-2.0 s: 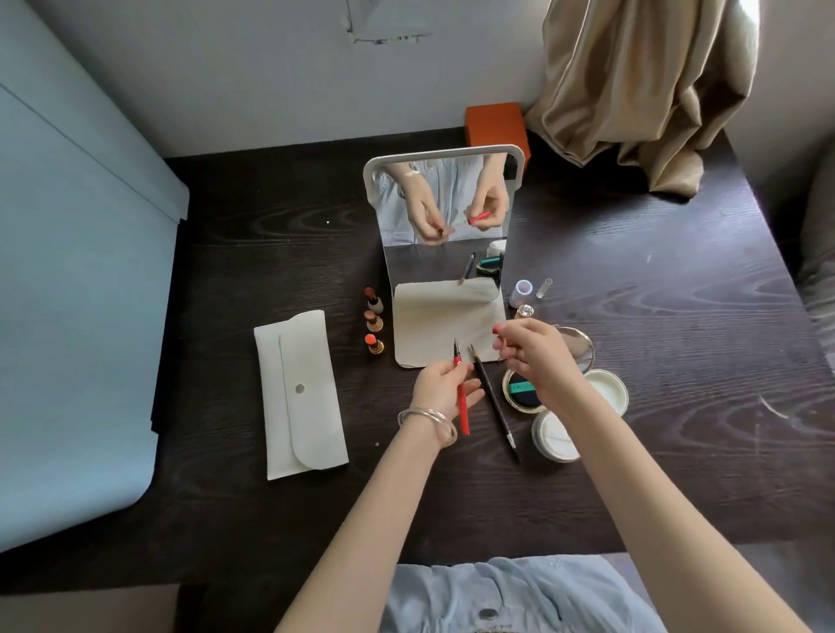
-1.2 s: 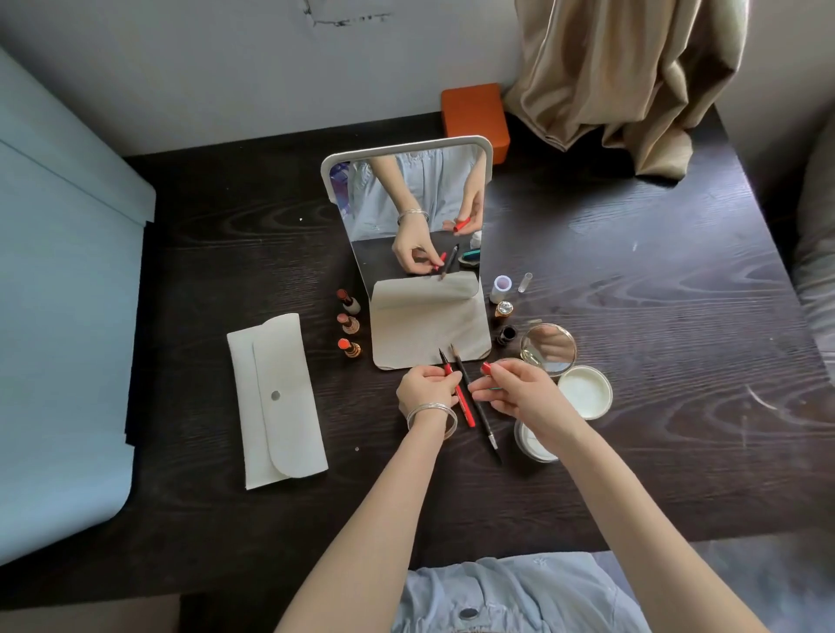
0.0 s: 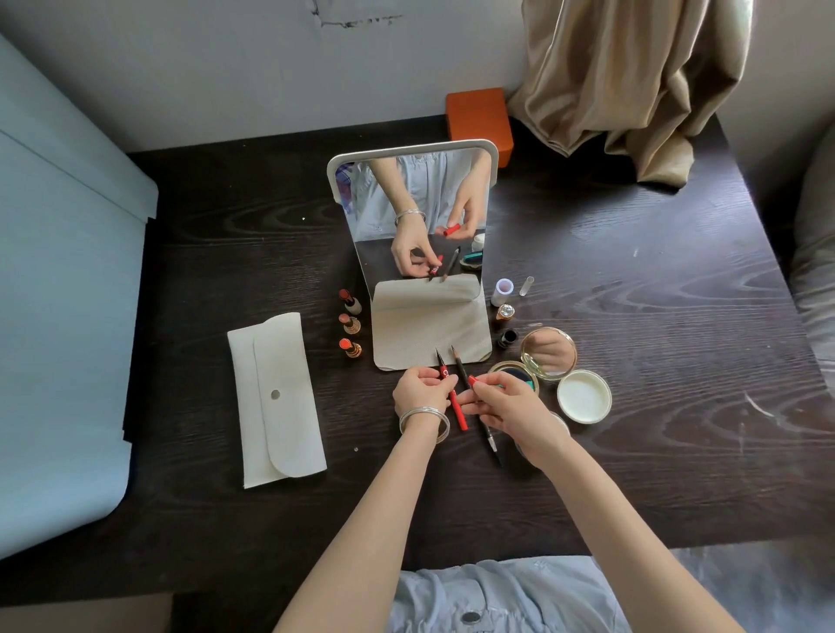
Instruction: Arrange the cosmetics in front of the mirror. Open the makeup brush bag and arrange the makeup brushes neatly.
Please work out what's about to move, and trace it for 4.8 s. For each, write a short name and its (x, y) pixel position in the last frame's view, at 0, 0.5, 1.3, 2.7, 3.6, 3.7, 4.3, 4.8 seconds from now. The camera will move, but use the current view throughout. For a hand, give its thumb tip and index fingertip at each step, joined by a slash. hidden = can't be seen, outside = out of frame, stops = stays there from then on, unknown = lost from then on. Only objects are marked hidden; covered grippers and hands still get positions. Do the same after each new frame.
small red pen cap: (472, 381) (495, 349) (526, 305) (529, 306) (521, 311) stops
white makeup brush bag: (277, 399) (277, 399) (277, 399) (277, 399) (277, 399) (277, 399) (285, 407) (294, 451)
left hand: (454, 375)/(439, 372) (498, 335)/(494, 334) (490, 329)/(495, 315) (486, 333)/(492, 321) (333, 391)/(327, 377) (310, 402)/(301, 386) (266, 413)/(267, 414) (288, 445)/(283, 434)
right hand: (473, 379)/(466, 383) (485, 349)/(486, 342) (520, 317)/(523, 309) (524, 315)/(532, 298) (343, 406)/(347, 375) (322, 410)/(328, 380) (266, 426)/(299, 382) (287, 456)/(307, 428)

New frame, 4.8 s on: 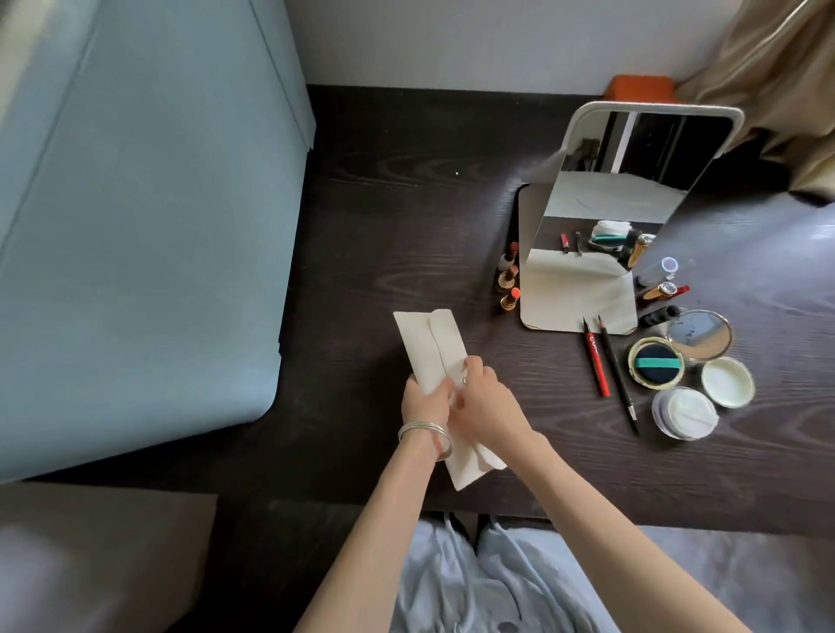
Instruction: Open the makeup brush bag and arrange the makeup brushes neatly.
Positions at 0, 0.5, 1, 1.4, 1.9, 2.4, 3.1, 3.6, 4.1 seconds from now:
white makeup brush bag: (444, 389) (454, 413) (429, 428) (431, 431) (425, 427) (437, 417) (440, 429) (453, 425) (467, 432)
left hand: (453, 379)/(441, 369) (446, 400)/(441, 392) (403, 414)/(416, 406) (409, 418)/(421, 410) (396, 391)/(405, 403) (411, 391)/(419, 395) (425, 403)/(427, 406) (444, 402)/(442, 401) (448, 428)/(451, 414)
right hand: (450, 389)/(464, 368) (491, 376)/(489, 384) (500, 426)/(491, 390) (464, 421)/(454, 423) (434, 425)/(426, 420) (434, 421)/(421, 414) (426, 412)/(417, 409) (440, 402)/(431, 400) (452, 413)/(448, 408)

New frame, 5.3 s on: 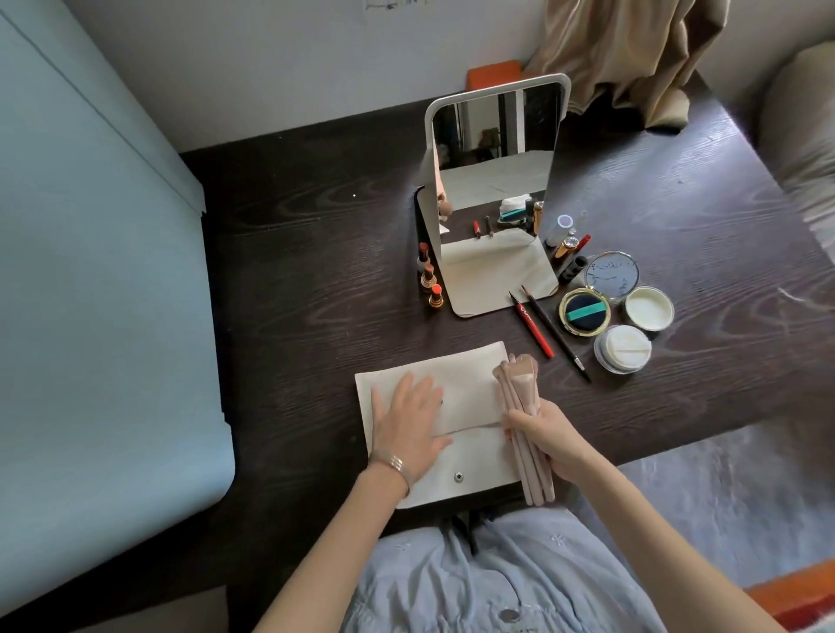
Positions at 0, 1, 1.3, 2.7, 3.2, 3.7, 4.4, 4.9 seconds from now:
white makeup brush bag: (446, 424) (449, 406) stops
bunch of pink makeup brushes: (526, 424) (507, 416) (481, 410) (436, 405) (439, 408) (454, 405) (448, 399) (439, 396)
pink brush with wide fluffy head: hidden hidden hidden hidden hidden (427, 403) (414, 428) (405, 428)
left hand: (450, 427)/(440, 377) (470, 445)/(455, 375) (443, 400)/(447, 392) (396, 402)/(385, 408) (405, 407)/(389, 405) (422, 396)/(421, 396) (405, 388)/(407, 387) (402, 390)/(389, 399)
right hand: (505, 423)/(509, 423) (489, 416)/(487, 411) (456, 414)/(456, 405) (406, 405)/(422, 401) (411, 412)/(419, 406) (419, 411)/(426, 404) (411, 392)/(420, 392) (411, 398)/(427, 395)

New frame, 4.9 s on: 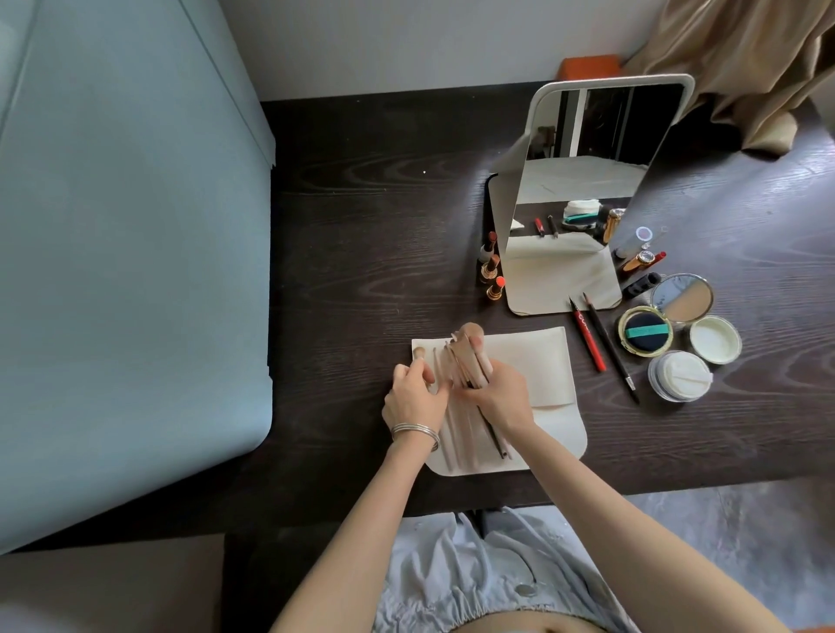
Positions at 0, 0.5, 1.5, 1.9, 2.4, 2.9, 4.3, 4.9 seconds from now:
bunch of pink makeup brushes: (483, 389) (481, 391) (497, 397) (504, 397) (493, 401) (497, 397) (498, 392) (513, 400)
pink brush with wide fluffy head: (445, 415) (443, 417) (449, 370) stops
thin pink makeup brush: (458, 390) (458, 390) (458, 390) (476, 396) (462, 405) (463, 404) (462, 368) (462, 368)
black and gold angled brush: hidden hidden (486, 410) (496, 415) (483, 420) (482, 414) (468, 412) (497, 409)
left hand: (446, 376)/(432, 383) (437, 379)/(431, 382) (469, 371)/(467, 373) (460, 376)/(455, 372) (455, 392)/(454, 383) (454, 378)/(452, 376) (456, 388)/(460, 377) (491, 376)/(488, 371)
right hand: (454, 386)/(470, 386) (452, 390)/(466, 385) (461, 394)/(467, 387) (468, 391)/(483, 394) (460, 396)/(478, 398) (462, 387)/(472, 394) (465, 387)/(487, 391) (478, 394)/(478, 385)

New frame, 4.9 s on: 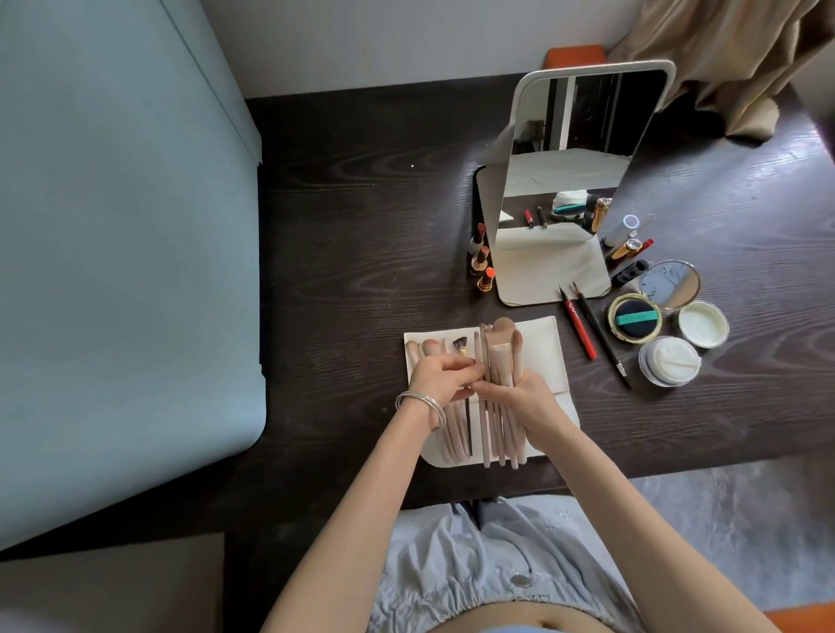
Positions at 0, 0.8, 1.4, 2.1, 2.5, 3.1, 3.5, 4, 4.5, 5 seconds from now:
bunch of pink makeup brushes: (505, 389) (507, 382) (510, 391) (525, 393) (518, 392) (531, 391) (541, 398) (532, 398) (529, 396) (538, 394)
thin pink makeup brush: (481, 385) (488, 396) (519, 378) stops
thin pink makeup brush: hidden hidden hidden (494, 381) (486, 381) (489, 364) stops
thin pink makeup brush: hidden hidden hidden hidden hidden (513, 380) (505, 387) (499, 386) (494, 386) (499, 365)
left hand: (483, 366)/(480, 362) (461, 378)/(468, 364) (480, 363)/(480, 358) (491, 365)/(488, 357) (462, 376)/(472, 368) (520, 408)/(515, 396) (511, 409)/(510, 400) (478, 398)/(482, 391) (479, 395)/(483, 389) (525, 410)/(517, 395)
right hand: (470, 384)/(470, 376) (470, 378)/(489, 384) (474, 384)/(475, 384) (488, 385)/(501, 392) (483, 382)/(500, 391) (499, 371)/(503, 377) (509, 384)/(536, 401) (497, 386)/(509, 392) (494, 383)/(508, 392) (511, 372)/(510, 385)

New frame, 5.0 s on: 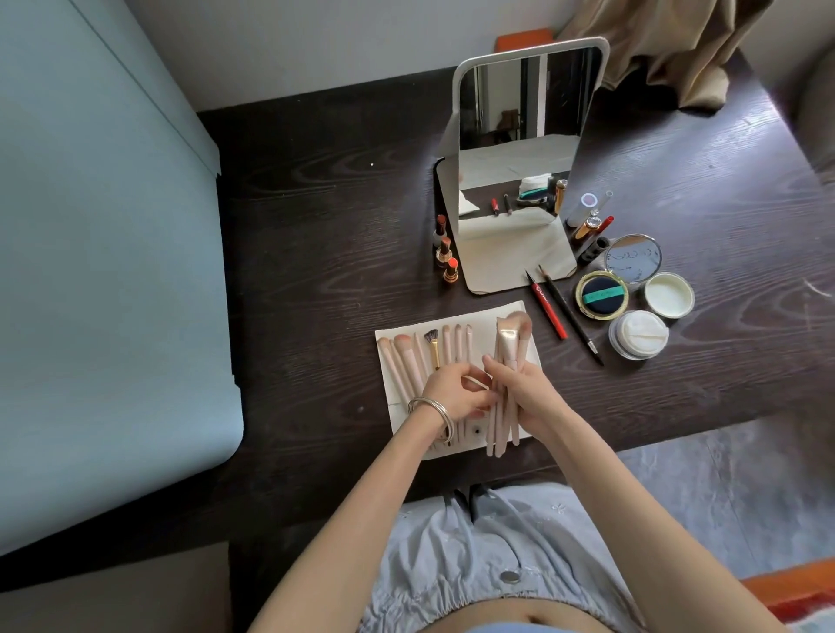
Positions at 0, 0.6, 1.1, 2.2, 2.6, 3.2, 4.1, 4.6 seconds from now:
bunch of pink makeup brushes: (508, 378) (519, 378) (513, 371) (506, 365) (518, 368) (520, 376) (513, 373) (514, 363)
thin pink makeup brush: (493, 392) (482, 391) (474, 385) (473, 373) (474, 359) stops
thin pink makeup brush: hidden hidden hidden hidden (500, 374) (485, 386) (481, 377) (481, 365)
left hand: (498, 395)/(490, 381) (485, 395)/(481, 387) (464, 391)/(472, 382) (464, 382)/(479, 377) (495, 379)/(496, 376) (481, 397)/(482, 388) (460, 393)/(473, 385) (487, 382)/(487, 378)
right hand: (480, 360)/(480, 372) (486, 366)/(500, 377) (477, 362)/(494, 370) (477, 351)/(484, 363) (490, 349)/(494, 357) (485, 369)/(495, 371) (481, 358)/(491, 367) (488, 343)/(493, 352)

